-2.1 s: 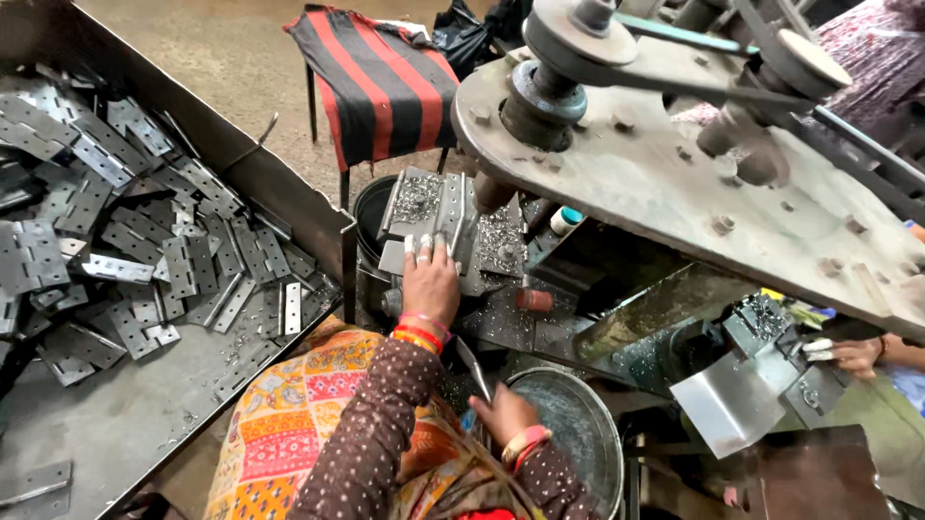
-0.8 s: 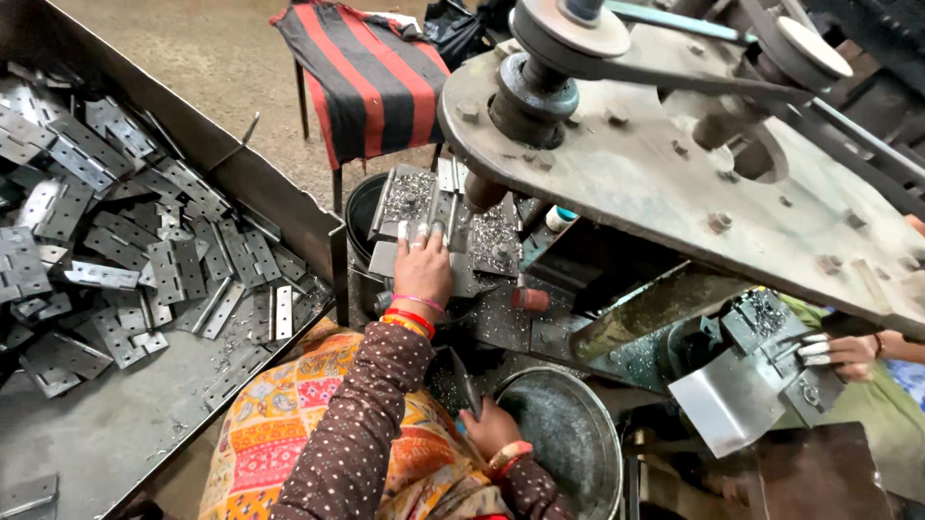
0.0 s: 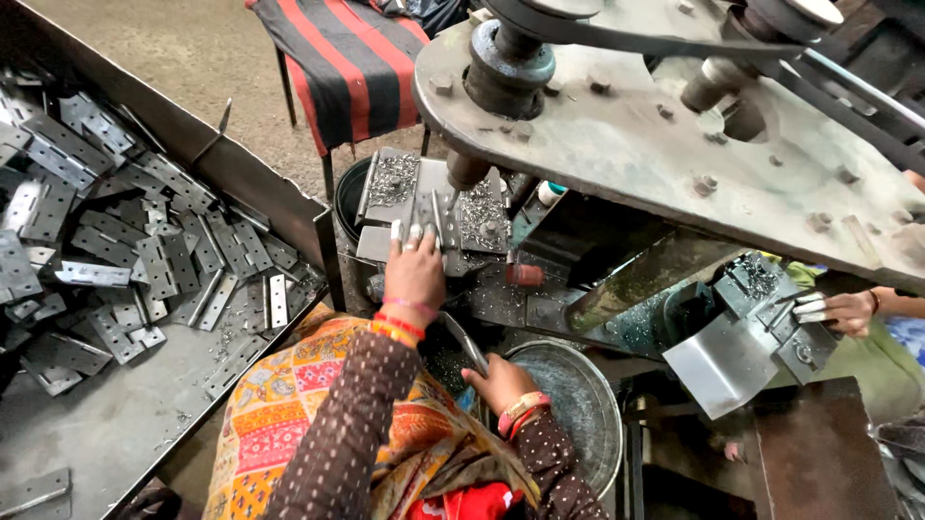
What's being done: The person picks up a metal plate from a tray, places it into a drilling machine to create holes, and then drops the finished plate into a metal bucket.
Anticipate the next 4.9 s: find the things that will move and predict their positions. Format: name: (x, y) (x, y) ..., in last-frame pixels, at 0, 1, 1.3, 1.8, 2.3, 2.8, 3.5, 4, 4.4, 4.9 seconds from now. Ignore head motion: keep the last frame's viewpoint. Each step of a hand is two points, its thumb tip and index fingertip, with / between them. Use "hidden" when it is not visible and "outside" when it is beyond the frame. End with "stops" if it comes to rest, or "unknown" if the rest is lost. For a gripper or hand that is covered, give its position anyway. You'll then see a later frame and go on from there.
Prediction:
steel hinge plate: (435, 220) (420, 235) (439, 239) (436, 226) (440, 224) (441, 214) (431, 196) (443, 185) stops
steel hinge plate: (169, 266) (169, 266) (169, 266) (169, 266) (169, 266) (169, 266) (169, 266) (169, 266) (169, 266) (131, 261)
bent steel lever handle: (467, 345) (468, 347) (467, 345) (459, 367) (465, 359) (466, 356) (465, 352) (463, 361) (476, 343) (482, 345)
left hand: (438, 264)/(435, 256) (435, 258)/(405, 233) (437, 269)/(432, 245) (430, 256)/(427, 234) (437, 254)/(432, 237) (430, 256)/(431, 239) (430, 249)/(428, 238) (399, 247)/(395, 234) (188, 265)/(180, 249) (152, 268)/(137, 244)
right hand: (465, 374)/(490, 374) (466, 375)/(490, 375) (466, 375)/(490, 373) (460, 385)/(473, 385) (468, 388)/(488, 388) (463, 384)/(482, 384) (466, 384)/(489, 379) (458, 383)/(474, 383) (474, 373)/(493, 367) (482, 376)/(499, 374)

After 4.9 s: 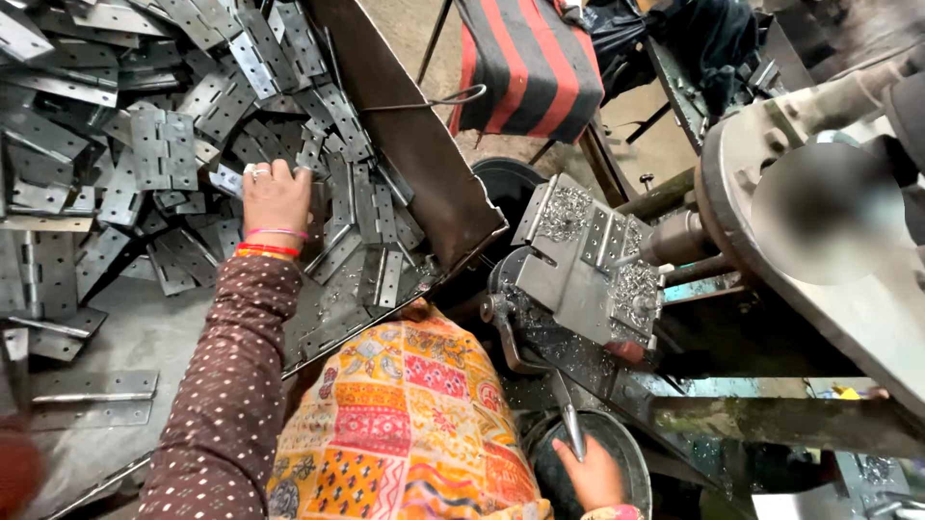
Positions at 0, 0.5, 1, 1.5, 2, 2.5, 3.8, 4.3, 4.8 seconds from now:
steel hinge plate: (286, 195) (375, 279) (612, 314) (606, 295) (603, 299) (605, 290) (603, 278) (609, 256) (613, 250)
bent steel lever handle: (567, 410) (566, 420) (569, 418) (558, 423) (564, 410) (550, 422) (538, 422) (540, 424) (556, 415)
left hand: (304, 211)/(299, 183) (375, 297)/(392, 285) (610, 362)/(619, 343) (595, 329)/(595, 308) (594, 330)/(589, 309) (591, 326)/(586, 307) (587, 314)/(587, 297) (592, 301)/(590, 287) (594, 296)/(592, 288)
right hand: (558, 444)/(572, 446) (558, 449)/(573, 450) (563, 452)/(579, 455) (551, 451)/(564, 453) (557, 446)/(576, 452) (540, 447)/(553, 453) (531, 450)/(543, 453) (533, 448)/(546, 450) (550, 447)/(565, 455)

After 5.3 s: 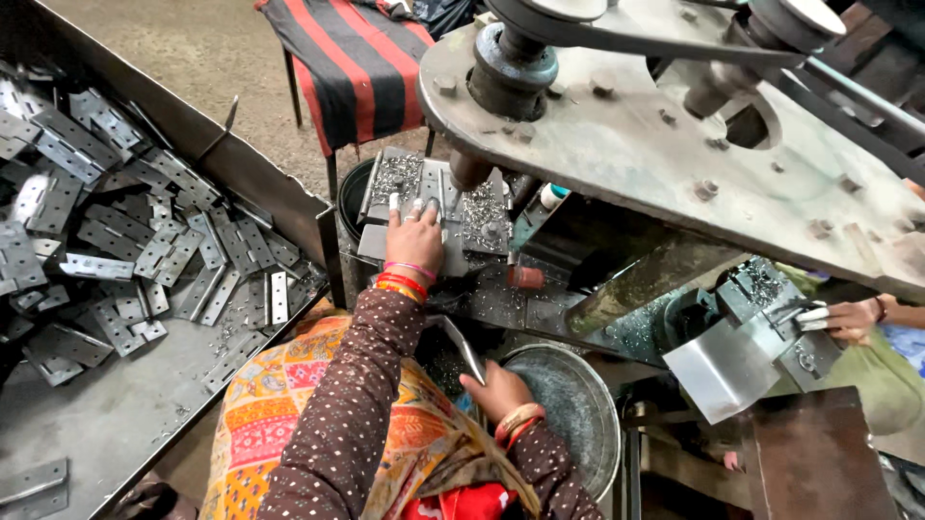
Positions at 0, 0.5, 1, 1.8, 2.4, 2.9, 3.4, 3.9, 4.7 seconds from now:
steel hinge plate: (439, 195) (452, 280) (430, 238) (436, 230) (439, 217) (446, 202) (439, 196) stops
bent steel lever handle: (462, 348) (468, 347) (467, 348) (460, 369) (459, 369) (466, 371) (467, 356) (473, 365) (481, 343)
left hand: (435, 235)/(435, 234) (450, 298)/(453, 279) (438, 267)/(416, 244) (427, 260)/(425, 245) (428, 252)/(425, 242) (439, 245)/(437, 238) (434, 245)/(433, 237) (426, 260)/(425, 248) (148, 338)/(116, 300)
right hand: (463, 380)/(485, 382) (463, 373)/(488, 376) (464, 377)/(488, 376) (457, 392)/(472, 392) (455, 397)/(471, 394) (463, 394)/(479, 391) (469, 389)/(492, 391) (461, 387)/(478, 389) (477, 374)/(494, 381)

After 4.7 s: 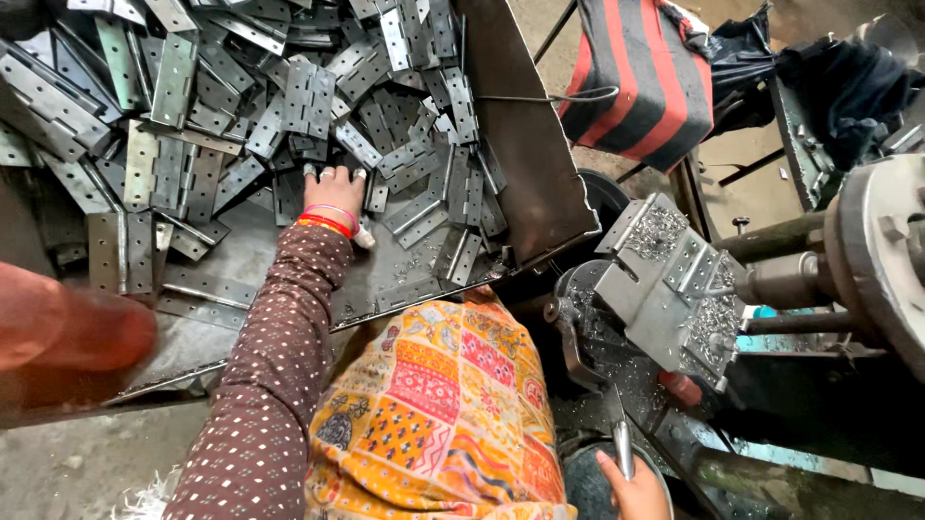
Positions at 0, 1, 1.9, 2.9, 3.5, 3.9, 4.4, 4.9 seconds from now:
steel hinge plate: (691, 269) (691, 269) (699, 266) (708, 253) hidden hidden hidden hidden
steel hinge plate: (327, 195) (486, 282) (660, 314) (672, 297) (685, 285) (692, 272) (693, 270) (668, 373)
bent steel lever handle: (619, 429) (609, 429) (610, 431) (573, 434) (577, 434) (603, 431) (594, 431) (619, 436)
left hand: (359, 222)/(359, 175) (509, 321)/(524, 312) (669, 353)/(671, 334) (669, 339)/(670, 324) (674, 329)/(674, 318) (679, 324)/(677, 315) (681, 319)/(680, 313) (704, 417)/(706, 402)
right hand: (599, 456)/(606, 472) (594, 457)/(608, 467) (595, 460)/(609, 471) (561, 452)/(570, 460) (561, 455)/(572, 461) (589, 461)/(603, 475) (581, 457)/(593, 467) (603, 461)/(619, 473)

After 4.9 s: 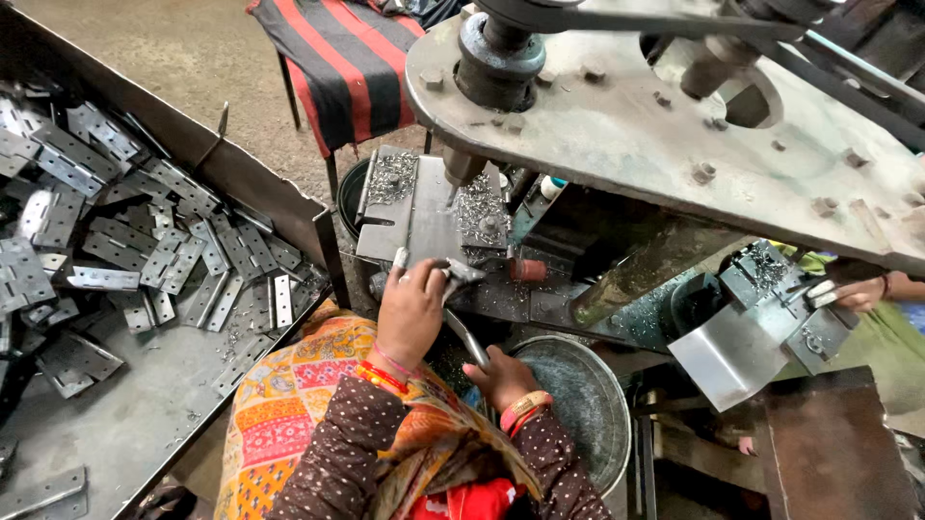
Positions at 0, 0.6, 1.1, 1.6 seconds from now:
steel hinge plate: (445, 270) (433, 247) (435, 227) (432, 226)
left hand: (448, 283)/(444, 272) (442, 275)/(423, 249) (430, 249)/(427, 236) (428, 252)/(426, 236)

